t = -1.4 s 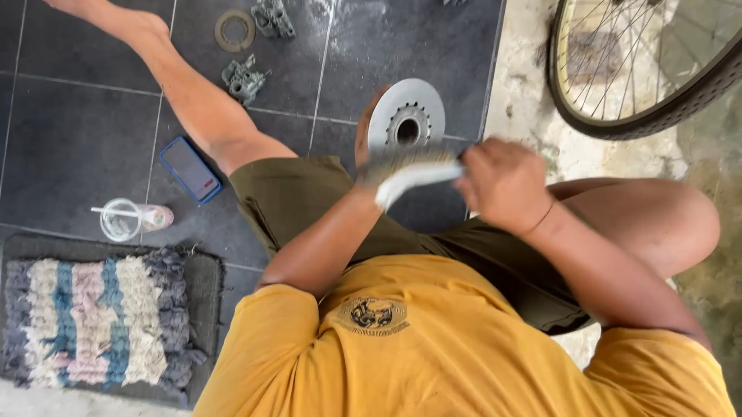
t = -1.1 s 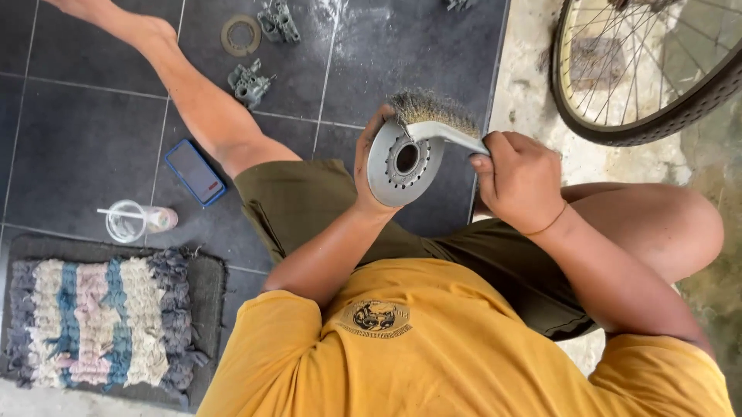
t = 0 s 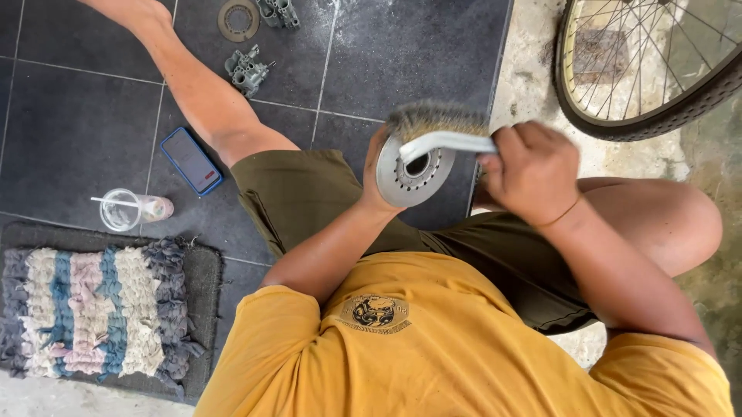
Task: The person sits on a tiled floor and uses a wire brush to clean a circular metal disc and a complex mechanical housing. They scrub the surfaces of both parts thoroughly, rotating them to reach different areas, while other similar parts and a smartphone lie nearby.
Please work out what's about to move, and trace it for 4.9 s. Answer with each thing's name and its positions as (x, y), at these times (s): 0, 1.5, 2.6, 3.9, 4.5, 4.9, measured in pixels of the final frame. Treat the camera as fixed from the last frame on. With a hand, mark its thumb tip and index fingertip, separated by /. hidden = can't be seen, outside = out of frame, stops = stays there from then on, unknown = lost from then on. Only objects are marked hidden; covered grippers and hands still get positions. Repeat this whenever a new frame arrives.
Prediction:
wire brush with red handle: (454, 138) (423, 205) (467, 150) (459, 126) (424, 183) (453, 131)
round metal disc with gear hub: (415, 162) (387, 144) (392, 143) (411, 143) (399, 138) (399, 138)
left hand: (383, 140)/(405, 137) (352, 118)/(373, 98) (359, 111)/(391, 122) (387, 116)/(412, 114) (368, 108)/(393, 116) (363, 112)/(393, 104)
right hand: (482, 165)/(501, 153) (457, 198)/(477, 191) (481, 172)/(494, 163) (476, 160)/(491, 157) (455, 187)/(464, 175) (472, 160)/(482, 149)

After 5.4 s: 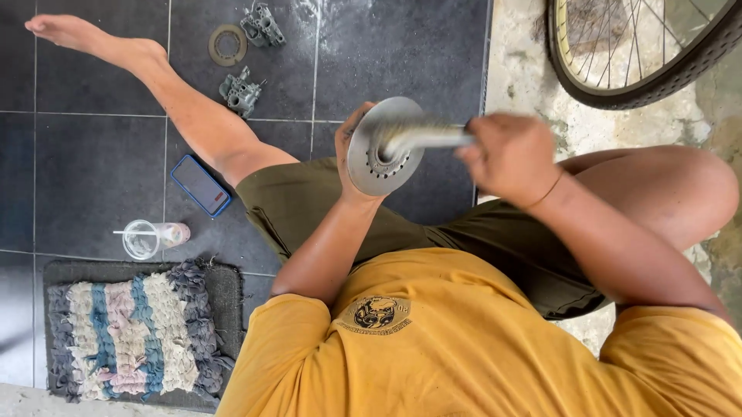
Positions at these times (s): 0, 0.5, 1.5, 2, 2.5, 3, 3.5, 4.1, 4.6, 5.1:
wire brush with red handle: (436, 136) (433, 143) (411, 176) (407, 181) (406, 183) (396, 200) (414, 184) (417, 186) (508, 75) (488, 214)
round metal disc with gear hub: (386, 148) (385, 149) (392, 139) (393, 141) (408, 142) (413, 151) (387, 146) (379, 142) (383, 149) (430, 139)
left hand: (355, 144)/(377, 124) (356, 129)/(373, 117) (362, 119)/(387, 124) (370, 118)/(390, 133) (400, 125)/(415, 141) (404, 127)/(418, 135) (382, 118)/(398, 118) (376, 113)/(395, 103) (380, 122)/(402, 103) (404, 127)/(430, 100)
right hand: (457, 158)/(469, 142) (455, 160)/(468, 145) (443, 169)/(465, 162) (437, 178)/(466, 168) (440, 176)/(466, 165) (428, 190)/(454, 175) (439, 190)/(461, 175) (447, 186)/(466, 169) (496, 114)/(524, 114) (468, 153)/(471, 163)

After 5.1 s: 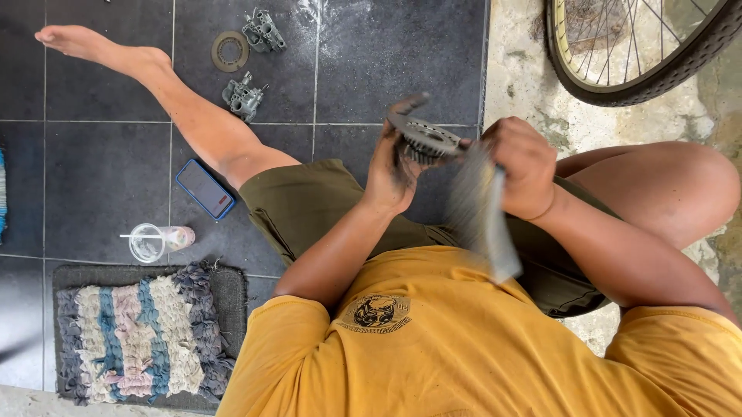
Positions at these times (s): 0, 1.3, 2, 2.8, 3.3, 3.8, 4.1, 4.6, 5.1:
wire brush with red handle: (487, 211) (491, 104) (515, 129) (458, 58) (472, 48) (501, 15) (495, 14) (492, 23) (468, 26)
round metal disc with gear hub: (427, 138) (416, 167) (430, 188) (410, 100) (392, 97) (392, 110) stops
grey metal carburetor housing: hidden hidden hidden outside outside outside outside (436, 2) (408, 55)
left hand: (401, 126)/(427, 99) (384, 140)/(390, 168) (396, 120)/(420, 116) (381, 109)/(385, 122) (377, 106)/(376, 101) (391, 53)/(372, 43) (447, 5)/outside (442, 26)/outside (412, 73)/(388, 37)
right hand: (465, 150)/(469, 160) (461, 154)/(469, 164) (455, 175)/(477, 198) (433, 96)/(439, 104) (453, 69)/(454, 81) (483, 33)/(475, 41) (475, 35)/(472, 45) (474, 41)/(471, 50) (462, 47)/(457, 61)

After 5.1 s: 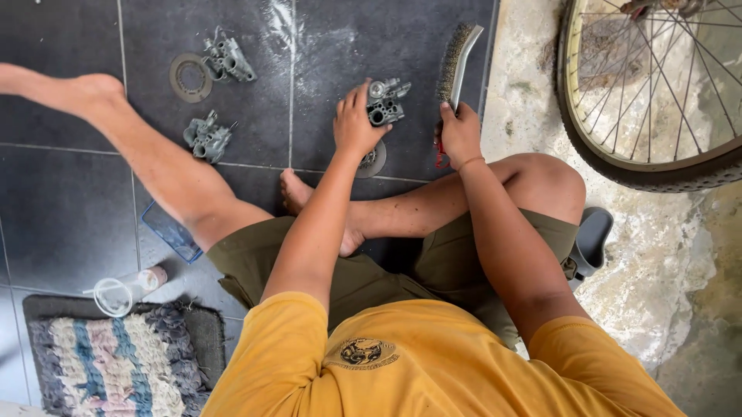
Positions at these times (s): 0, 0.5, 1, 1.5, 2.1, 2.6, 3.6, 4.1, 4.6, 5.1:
wire brush with red handle: (453, 79) (443, 101) (357, 218) (394, 188) (428, 134) (377, 181) (435, 159) (379, 168) (379, 172) (362, 143)
grey metal carburetor housing: (386, 102) (349, 152) (232, 216) (295, 187) (293, 150) (296, 177) (316, 161) (321, 148) (299, 150) (298, 150)
left hand: (390, 124)/(363, 82) (351, 179)/(323, 127) (230, 248)/(219, 184) (300, 209)/(278, 155) (285, 161)/(274, 124) (300, 196)/(278, 143) (294, 172)/(305, 135) (278, 151)/(298, 134) (255, 157)/(275, 136) (262, 153)/(279, 133)
right hand: (446, 103)/(440, 115) (441, 133)/(433, 136) (366, 235)/(377, 222) (417, 199)/(431, 203) (432, 171)/(446, 159) (398, 195)/(394, 175) (424, 189)/(434, 166) (403, 200)/(396, 175) (410, 202)/(401, 178) (400, 188)/(378, 148)

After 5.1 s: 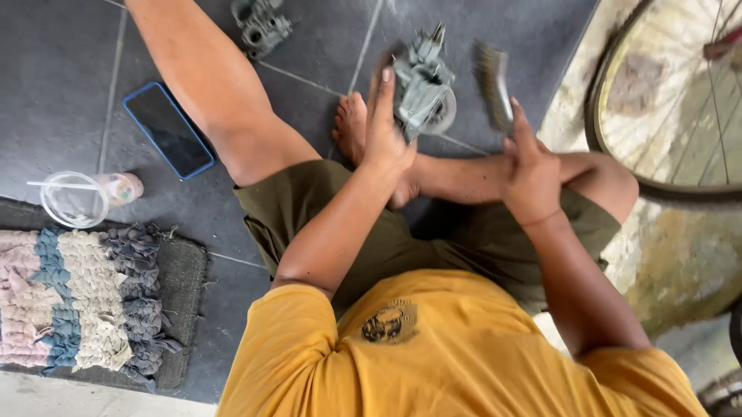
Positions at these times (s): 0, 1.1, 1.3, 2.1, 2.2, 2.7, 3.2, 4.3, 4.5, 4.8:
wire brush with red handle: (501, 98) (504, 161) (540, 160) (576, 130) (572, 138) (526, 160) (533, 186) (514, 174) (551, 141) (519, 173)
grey metal carburetor housing: (420, 83) (441, 118) (441, 108) (452, 125) (445, 124) (442, 127) (445, 137) (439, 139) (435, 127) (437, 131)
left hand: (388, 73)/(400, 55) (417, 115)/(437, 67) (417, 108)/(445, 59) (438, 122)/(465, 80) (433, 117)/(460, 73) (433, 123)/(464, 81) (446, 128)/(476, 99) (443, 129)/(469, 106) (435, 118)/(450, 90) (437, 118)/(464, 94)
right hand: (521, 157)/(526, 109) (531, 203)/(526, 168) (560, 204)/(560, 169) (624, 177)/(587, 140) (637, 178)/(597, 144) (626, 192)/(554, 168) (574, 205)/(536, 179) (603, 192)/(529, 177) (613, 176)/(564, 151) (607, 187)/(543, 176)

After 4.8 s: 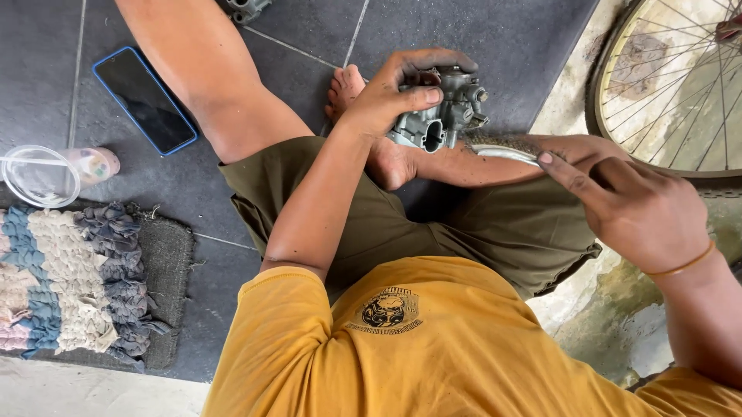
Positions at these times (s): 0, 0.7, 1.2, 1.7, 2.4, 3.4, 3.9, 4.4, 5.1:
wire brush with red handle: (522, 155) (520, 157) (547, 176) (564, 153) (492, 111) (481, 117) (551, 163) (607, 95) (582, 111)
grey metal carburetor housing: (441, 109) (451, 121) (442, 116) (447, 112) (438, 87) (433, 76) (426, 108) (477, 120) (505, 146)
left hand: (442, 94)/(470, 68) (447, 105)/(488, 88) (430, 96)/(476, 67) (430, 106)/(479, 75) (412, 54)/(442, 54) (400, 38)/(446, 34) (403, 89)/(461, 57) (489, 142)/(495, 63) (459, 95)/(493, 54)
right hand: (612, 171)/(547, 159) (603, 176)/(546, 162) (622, 185)/(577, 174) (617, 184)/(593, 162) (497, 172)/(521, 134) (512, 176)/(516, 146) (540, 194)/(548, 169) (547, 148)/(558, 141) (555, 142)/(556, 136)

